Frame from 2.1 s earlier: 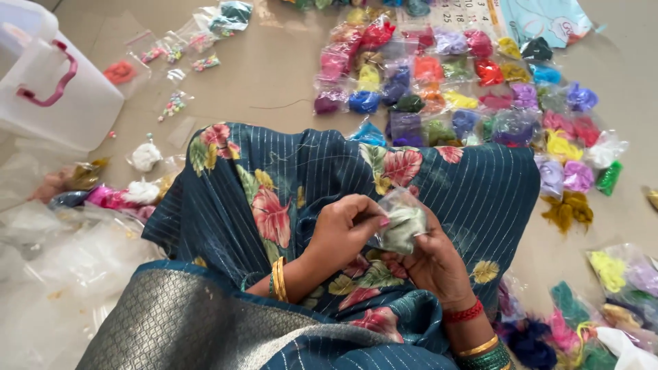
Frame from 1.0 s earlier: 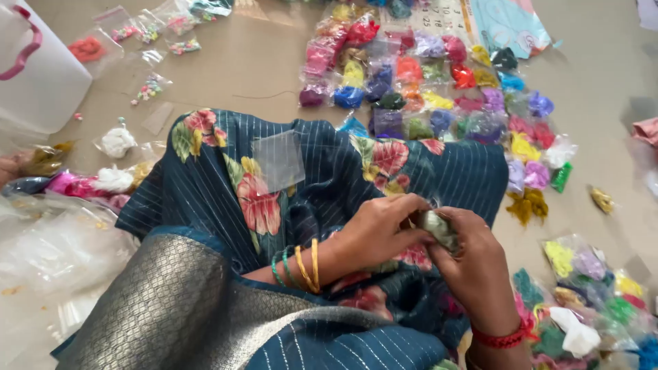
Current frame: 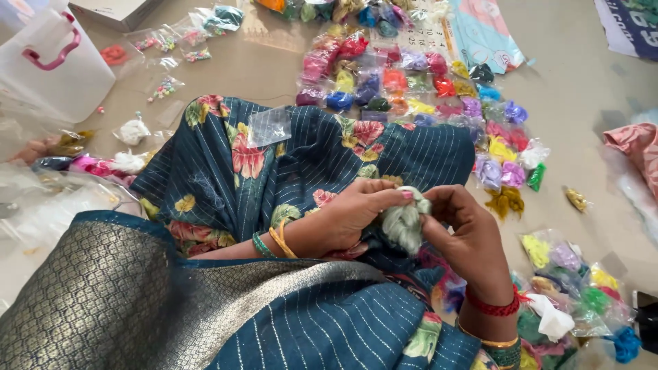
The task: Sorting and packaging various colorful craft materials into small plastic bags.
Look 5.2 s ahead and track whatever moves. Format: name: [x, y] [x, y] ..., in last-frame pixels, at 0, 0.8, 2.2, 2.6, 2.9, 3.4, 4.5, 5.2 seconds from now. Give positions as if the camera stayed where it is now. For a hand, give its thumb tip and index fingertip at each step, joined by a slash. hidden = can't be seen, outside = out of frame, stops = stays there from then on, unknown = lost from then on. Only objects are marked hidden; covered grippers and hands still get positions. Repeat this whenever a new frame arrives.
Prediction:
pale green thread bundle: [405, 220] [404, 198] [405, 203] [393, 183] [356, 197] [345, 163] [390, 185] [366, 197]
left hand: [406, 192]/[412, 198] [393, 185]/[396, 180] [398, 198]/[395, 181] [379, 172]/[383, 160] [330, 149]/[353, 158] [370, 174]/[387, 156] [346, 140]/[365, 143] [335, 140]/[356, 147]
right hand: [424, 218]/[426, 198] [416, 206]/[420, 196] [443, 209]/[443, 194] [422, 222]/[409, 204] [463, 256]/[440, 269] [385, 225]/[394, 176] [448, 221]/[448, 199] [408, 226]/[398, 214]

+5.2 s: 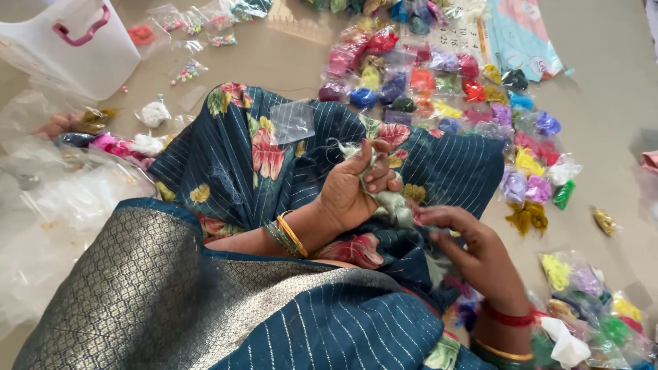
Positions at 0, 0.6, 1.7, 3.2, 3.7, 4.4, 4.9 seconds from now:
pale green thread bundle: [391, 201] [381, 191] [439, 220] [427, 216] [422, 213] [430, 215] [436, 216]
left hand: [363, 139]/[385, 149] [368, 138]/[387, 152] [432, 227]/[425, 204] [415, 216]/[410, 205] [415, 203]/[421, 198] [411, 212]/[421, 199] [407, 237]/[424, 215]
right hand: [433, 236]/[424, 222] [393, 215]/[394, 202] [434, 229]/[436, 202] [446, 225]/[443, 215] [443, 218]/[440, 205] [456, 221]/[459, 207] [485, 214]/[484, 201]

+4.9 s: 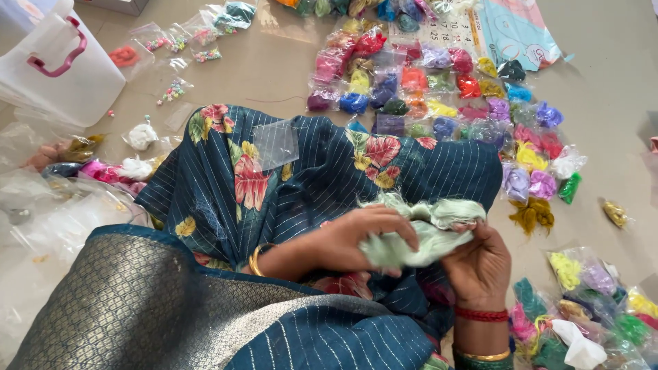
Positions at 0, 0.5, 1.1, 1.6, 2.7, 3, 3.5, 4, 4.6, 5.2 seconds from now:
pale green thread bundle: [424, 231] [453, 263] [422, 216] [414, 207] [416, 233] [401, 219] [417, 229] [406, 208] [392, 223] [412, 229]
left hand: [393, 259]/[408, 235] [404, 260]/[416, 241] [399, 222]/[390, 206] [365, 187]/[370, 188] [395, 226]/[387, 215] [396, 221]/[392, 213] [392, 220]/[387, 209] [376, 201]/[376, 198] [396, 230]/[391, 219] [394, 222]/[392, 208]
right hand: [476, 225]/[474, 210] [517, 282]/[514, 256] [478, 251]/[489, 207] [509, 260]/[497, 235] [483, 263]/[494, 233] [438, 243]/[425, 213] [481, 265]/[491, 240] [504, 259]/[491, 246] [410, 240]/[404, 207] [471, 249]/[475, 218]

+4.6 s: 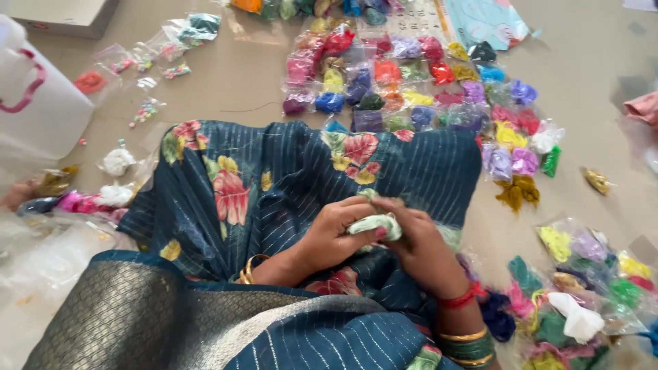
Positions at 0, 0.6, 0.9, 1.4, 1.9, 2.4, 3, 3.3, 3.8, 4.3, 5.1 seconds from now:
pale green thread bundle: [377, 225] [397, 229] [378, 208] [402, 220] [373, 213] [367, 210] [379, 205] [363, 199] [373, 207] [375, 209] [371, 203]
left hand: [381, 232]/[376, 221] [379, 224]/[376, 210] [366, 211]/[369, 204] [377, 217]/[377, 205] [324, 182]/[350, 198] [355, 191]/[386, 204] [364, 199]/[380, 192] [370, 212]/[377, 203] [367, 211]/[380, 201] [362, 199]/[374, 196] [342, 190]/[348, 187]
right hand: [398, 239]/[388, 207] [460, 239]/[461, 208] [437, 241]/[425, 222] [463, 242]/[472, 208] [492, 246]/[487, 230] [394, 239]/[389, 206] [453, 227]/[451, 198] [442, 233]/[427, 211] [444, 227]/[445, 200] [506, 269]/[499, 262] [504, 257]/[497, 243]

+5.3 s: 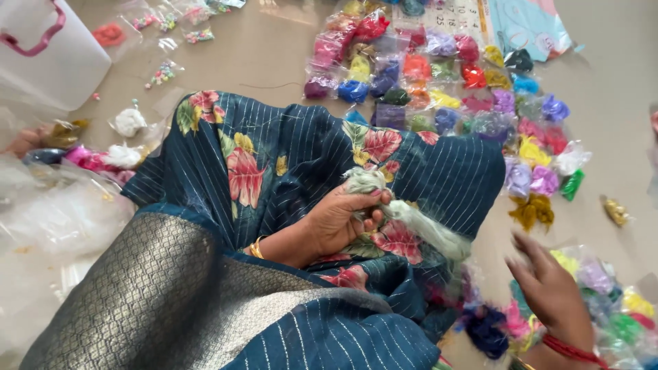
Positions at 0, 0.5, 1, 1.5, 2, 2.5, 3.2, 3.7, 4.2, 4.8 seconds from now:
pale green thread bundle: [394, 208] [449, 195] [374, 196] [380, 207] [371, 203] [376, 205] [385, 207] [369, 200] [378, 202] [384, 208]
left hand: [375, 194]/[380, 191] [345, 166]/[334, 155] [391, 189]/[407, 219] [392, 193]/[411, 219] [386, 186]/[401, 214] [404, 231]/[420, 221] [404, 223]/[415, 213] [389, 207]/[397, 193] [403, 223]/[410, 210] [398, 218]/[404, 198]
right hand: [506, 260]/[514, 235] [460, 224]/[447, 223] [454, 257]/[436, 232] [484, 253]/[499, 213] [513, 270]/[501, 259] [410, 254]/[402, 204] [473, 241]/[492, 198] [514, 271]/[493, 247] [417, 239]/[416, 190] [496, 255]/[501, 231]

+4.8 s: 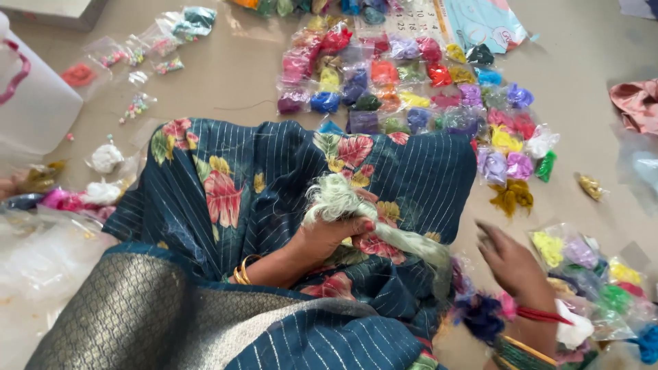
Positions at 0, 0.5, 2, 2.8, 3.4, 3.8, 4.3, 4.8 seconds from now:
pale green thread bundle: [355, 213] [335, 198] [345, 218] [350, 221] [361, 226] [342, 214] [361, 224] [351, 221]
left hand: [368, 221]/[373, 200] [354, 202]/[356, 190] [374, 230]/[377, 210] [385, 233]/[382, 215] [378, 239]/[376, 222] [370, 219]/[366, 199] [381, 232]/[376, 217] [377, 221]/[368, 206]
right hand: [474, 245]/[476, 222] [479, 226]/[471, 211] [386, 238]/[380, 192] [395, 237]/[387, 193] [476, 258]/[472, 235] [424, 243]/[404, 215] [471, 237]/[470, 208] [490, 256]/[472, 242]

